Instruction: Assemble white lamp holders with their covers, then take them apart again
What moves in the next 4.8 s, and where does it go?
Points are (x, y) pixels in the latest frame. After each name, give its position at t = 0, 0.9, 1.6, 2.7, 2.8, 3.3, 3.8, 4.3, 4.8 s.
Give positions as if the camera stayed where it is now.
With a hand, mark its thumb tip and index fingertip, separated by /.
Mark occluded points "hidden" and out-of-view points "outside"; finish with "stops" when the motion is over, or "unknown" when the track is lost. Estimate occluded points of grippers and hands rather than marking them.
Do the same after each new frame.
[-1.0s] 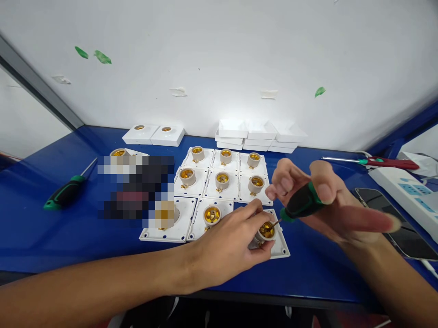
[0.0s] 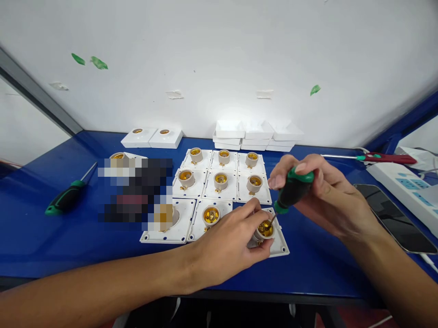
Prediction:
green and black screwdriver: (290, 192) (291, 189) (290, 194) (293, 193) (292, 190) (301, 194) (280, 197) (288, 209) (290, 209)
right hand: (315, 176)/(297, 176) (305, 186)/(303, 174) (303, 195)/(291, 182) (301, 189)/(287, 182) (300, 187)/(283, 179) (301, 215)/(291, 194) (281, 203)/(262, 195) (312, 224)/(290, 202) (323, 230)/(305, 224)

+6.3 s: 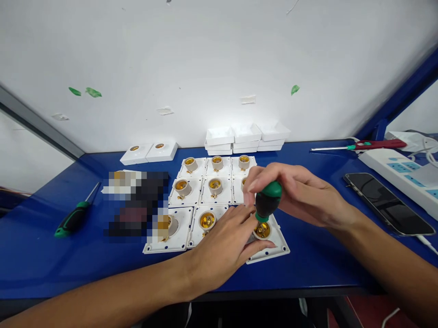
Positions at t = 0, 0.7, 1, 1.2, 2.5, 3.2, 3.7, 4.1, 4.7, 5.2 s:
green and black screwdriver: (266, 202) (265, 201) (265, 187) (295, 152) (302, 148) (301, 147) (303, 145) (281, 162) (272, 182) (285, 175)
round lamp socket with brass insert: (262, 231) (261, 230) (260, 228) (259, 230) (271, 167) stops
white square base plate: (265, 238) (265, 239) (263, 238) (261, 235) (261, 235) (261, 235) (259, 226) (252, 223) (249, 222) (250, 217)
round lamp socket with brass insert: (245, 186) (245, 186) (245, 186) (245, 186) (245, 186) (245, 186) (245, 186) (245, 186) (247, 186) (254, 169)
white square base plate: (240, 191) (240, 191) (240, 191) (240, 191) (240, 191) (240, 191) (240, 191) (240, 191) (247, 192) (254, 176)
left hand: (275, 245)/(266, 229) (276, 245)/(264, 226) (275, 243)/(262, 224) (272, 241)/(262, 224) (277, 173)/(278, 160) (273, 170)/(276, 169) (297, 253)/(284, 238) (282, 251)/(280, 240) (280, 252)/(273, 241) (268, 240)/(277, 237)
right hand: (285, 184)/(254, 195) (282, 197)/(258, 193) (284, 165)/(262, 160) (305, 122)/(294, 116) (310, 122)/(300, 127) (308, 123)/(296, 130) (306, 121)/(297, 127) (277, 146)/(273, 143) (251, 190)/(247, 172) (258, 169)/(255, 162)

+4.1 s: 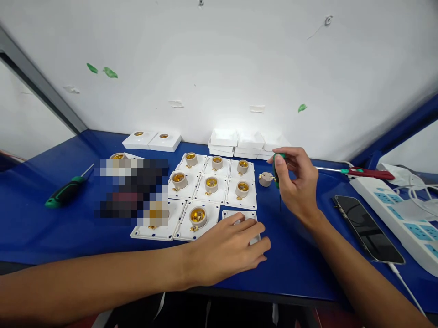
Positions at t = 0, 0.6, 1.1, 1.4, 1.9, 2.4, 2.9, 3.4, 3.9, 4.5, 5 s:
green and black screwdriver: (277, 173) (265, 190) (278, 186) (282, 182) (286, 184) (269, 215) (287, 188) (280, 196) (271, 203) (265, 212) (268, 200)
white square base plate: (240, 226) (236, 224) (239, 221) (248, 210) (242, 198) (239, 191) stops
round lamp socket with brass insert: (242, 190) (243, 189) (254, 173) (260, 169) (264, 170) (248, 221) (248, 222) (249, 230) stops
white square base plate: (242, 195) (241, 195) (251, 181) (257, 176) (261, 178) (247, 229) (248, 228) (252, 236) stops
left hand: (263, 257)/(263, 246) (261, 257)/(257, 246) (252, 244)/(261, 243) (241, 238)/(268, 230) (254, 233)/(263, 225) (261, 256)/(269, 253) (250, 232)/(257, 218) (255, 238)/(258, 225) stops
right hand: (276, 158)/(273, 154) (244, 194)/(243, 177) (255, 176)/(252, 169) (260, 167)/(257, 162) (263, 174)/(259, 168) (250, 229)/(246, 217) (285, 161)/(289, 175) (280, 174)/(283, 191) (261, 191)/(271, 202) (270, 212)/(252, 209) (267, 216)/(265, 174)

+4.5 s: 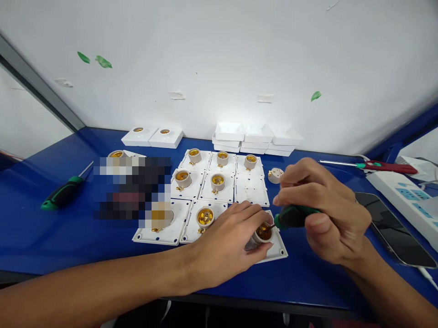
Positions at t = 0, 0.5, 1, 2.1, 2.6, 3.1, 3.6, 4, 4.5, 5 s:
green and black screwdriver: (293, 217) (296, 203) (288, 198) (292, 198) (289, 197) (292, 198) (294, 202) (290, 209) (289, 203) (294, 205)
white square base plate: (266, 239) (266, 239) (266, 239) (265, 238) (265, 238) (265, 238) (265, 240) (267, 248) stops
left hand: (271, 243)/(276, 227) (269, 242)/(274, 228) (268, 241)/(270, 231) (269, 243)/(272, 228) (268, 242)/(272, 228) (268, 243)/(272, 227) (268, 246)/(273, 229) (268, 255)/(278, 236) (264, 251)/(273, 237) (262, 251)/(272, 239)
right hand: (303, 218)/(273, 212) (294, 221)/(293, 170) (296, 192)/(273, 182) (316, 179)/(290, 184) (310, 193)/(291, 189) (315, 190)/(300, 189) (311, 196)/(301, 191) (305, 218)/(294, 196) (300, 210)/(294, 192) (306, 213)/(298, 197)

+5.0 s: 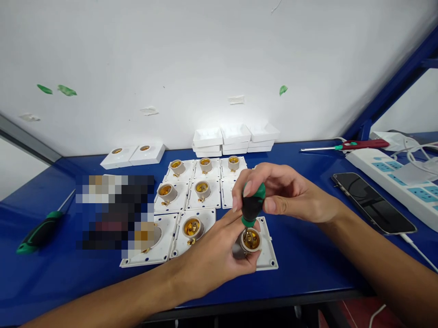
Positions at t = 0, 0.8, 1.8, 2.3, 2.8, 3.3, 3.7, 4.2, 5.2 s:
green and black screwdriver: (252, 206) (253, 209) (257, 213) (256, 215) (252, 212) (253, 205) (252, 213) (261, 210) (258, 205)
left hand: (253, 252)/(260, 238) (254, 252)/(260, 243) (254, 252)/(260, 242) (254, 252)/(257, 245) (254, 253)/(257, 244) (253, 250)/(263, 231) (254, 247)/(258, 230) (257, 246)/(254, 233) (262, 247)/(255, 234)
right hand: (266, 211)/(250, 199) (268, 223)/(254, 205) (275, 211)/(245, 218) (272, 205)/(246, 226) (272, 205)/(251, 217) (272, 194)/(254, 201) (282, 205)/(265, 219) (286, 200)/(274, 206) (274, 193)/(254, 193)

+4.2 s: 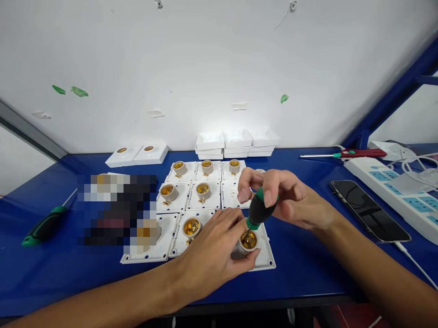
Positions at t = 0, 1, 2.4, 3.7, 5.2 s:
green and black screwdriver: (259, 210) (256, 206) (285, 155) (288, 151) (263, 174)
round lamp socket with brass insert: (247, 241) (248, 239) (249, 177) (259, 180) (260, 186)
white lamp holder on square base: (192, 231) (192, 231) (192, 231) (192, 231) (259, 256)
left hand: (254, 248)/(252, 234) (260, 248)/(252, 235) (277, 185)/(254, 182) (261, 188)/(259, 178) (286, 253)/(266, 238)
right hand: (282, 202)/(271, 207) (272, 195)/(253, 194) (297, 131)/(291, 131) (298, 130)/(292, 129) (260, 153)/(262, 149)

